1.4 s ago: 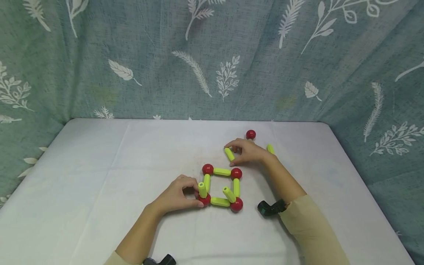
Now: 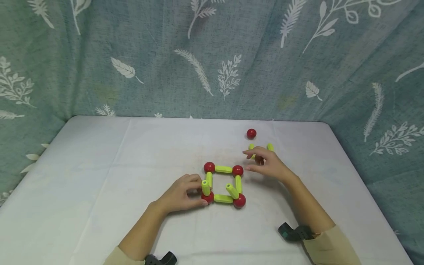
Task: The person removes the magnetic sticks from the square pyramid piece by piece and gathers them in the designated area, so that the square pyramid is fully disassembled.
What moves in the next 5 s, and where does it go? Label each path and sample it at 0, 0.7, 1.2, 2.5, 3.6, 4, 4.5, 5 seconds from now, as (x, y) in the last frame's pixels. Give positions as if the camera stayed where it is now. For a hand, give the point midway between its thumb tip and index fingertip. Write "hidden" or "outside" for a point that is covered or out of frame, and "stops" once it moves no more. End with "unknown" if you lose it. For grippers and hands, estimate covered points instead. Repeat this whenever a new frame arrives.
lime green magnetic stick: (233, 191) (230, 180) (237, 170) (250, 154) (284, 149) stops
lime green magnetic stick: (206, 188) (204, 186) (211, 191) (221, 197) (221, 197) (221, 197) (221, 197) (225, 198)
red magnetic ball: (208, 197) (207, 194) (214, 198) (224, 204) stops
red magnetic ball: (209, 168) (199, 168) (196, 174) (199, 183) (199, 183) (199, 183) (199, 183) (200, 186)
red magnetic ball: (238, 171) (226, 161) (220, 159) (218, 162) stops
red magnetic ball: (239, 200) (238, 181) (238, 182) (242, 179) stops
lime green magnetic stick: (223, 199) (221, 191) (227, 188) (234, 190) stops
lime green magnetic stick: (209, 180) (202, 177) (204, 184) (211, 193) stops
lime green magnetic stick: (223, 169) (212, 164) (208, 167) (210, 173) stops
lime green magnetic stick: (239, 184) (229, 169) stops
left hand: (200, 198) (198, 197) (193, 177) (197, 184) (197, 184) (197, 184) (197, 184) (198, 188)
right hand: (236, 161) (219, 185) (226, 169) (240, 156) (271, 150) (274, 150) stops

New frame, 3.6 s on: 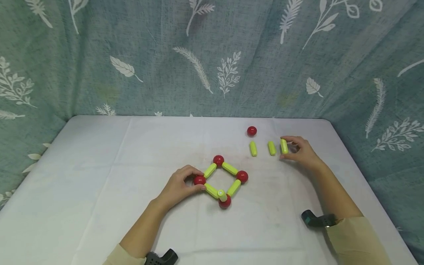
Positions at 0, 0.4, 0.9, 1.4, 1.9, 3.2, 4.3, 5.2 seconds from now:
lime green magnetic stick: (222, 195) (222, 195) (222, 195) (226, 196) (227, 190) (231, 174) (273, 155) (302, 147)
red magnetic ball: (225, 202) (225, 202) (225, 202) (228, 203) (230, 196) stops
red magnetic ball: (242, 177) (242, 177) (242, 177) (242, 175) (237, 168) hidden (239, 168) (239, 168)
right hand: (272, 147) (274, 148) (279, 146) (277, 146) (235, 174) (219, 174) (263, 156) (290, 147)

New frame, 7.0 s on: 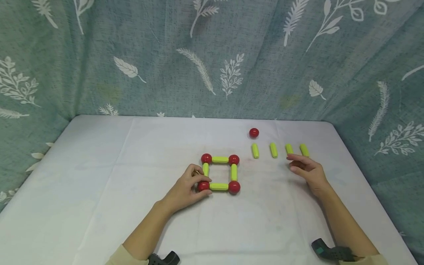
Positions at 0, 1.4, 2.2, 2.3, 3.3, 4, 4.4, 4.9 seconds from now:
red magnetic ball: (234, 187) (234, 186) (240, 183) (240, 180) (268, 138) (271, 132) stops
right hand: (280, 161) (221, 187) (226, 184) (226, 180) (259, 137) (262, 130) stops

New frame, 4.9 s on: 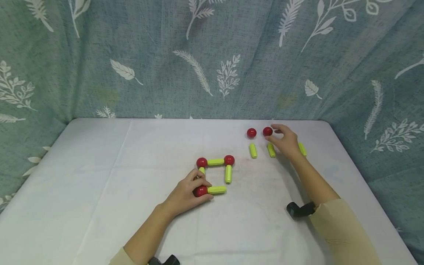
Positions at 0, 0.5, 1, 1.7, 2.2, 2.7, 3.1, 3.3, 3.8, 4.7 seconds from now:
red magnetic ball: (201, 191) (207, 195) (208, 195) (231, 207) (242, 218) (248, 217) (248, 213) stops
red magnetic ball: (201, 163) (204, 167) (202, 167) (205, 189) (208, 213) (214, 218) stops
red magnetic ball: (229, 160) (230, 161) (228, 159) (220, 164) (210, 181) stops
lime green magnetic stick: (229, 174) (231, 174) (229, 171) (229, 174) (224, 185) (225, 186) (232, 172) (238, 173) (257, 171) (259, 171)
lime green magnetic stick: (217, 190) (222, 192) (223, 190) (237, 194) (240, 203) (244, 202) (243, 197) stops
lime green magnetic stick: (201, 172) (205, 175) (205, 180) (217, 197) (224, 216) (231, 218) stops
lime green magnetic stick: (215, 162) (217, 164) (215, 163) (213, 176) (209, 196) stops
left hand: (204, 193) (205, 195) (197, 170) (196, 177) (203, 180) stops
right hand: (261, 131) (242, 150) (222, 166) (219, 172) (211, 185) (212, 186) (221, 172) (226, 171) (245, 166) (245, 170)

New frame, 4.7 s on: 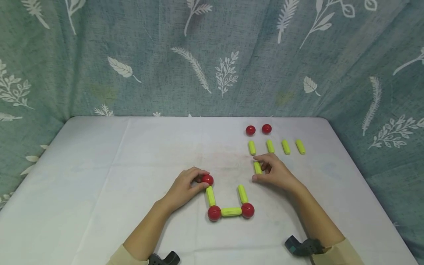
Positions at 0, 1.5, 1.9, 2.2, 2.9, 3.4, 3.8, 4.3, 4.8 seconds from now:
lime green magnetic stick: (242, 194) (242, 192) (241, 190) (241, 191) (244, 185) (261, 170) (273, 165) (276, 168) (277, 169)
right hand: (244, 168) (231, 192) (230, 189) (228, 190) (230, 184) (250, 171) (261, 166) (264, 169) (264, 165)

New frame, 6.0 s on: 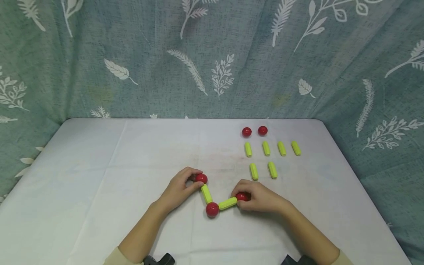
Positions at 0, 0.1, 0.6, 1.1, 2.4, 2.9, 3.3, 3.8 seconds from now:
red magnetic ball: (242, 198) (242, 197) (242, 195) (240, 183) (280, 128) (278, 130) stops
right hand: (227, 201) (227, 201) (227, 196) (227, 183) (270, 126) (268, 128) (269, 129) (272, 130)

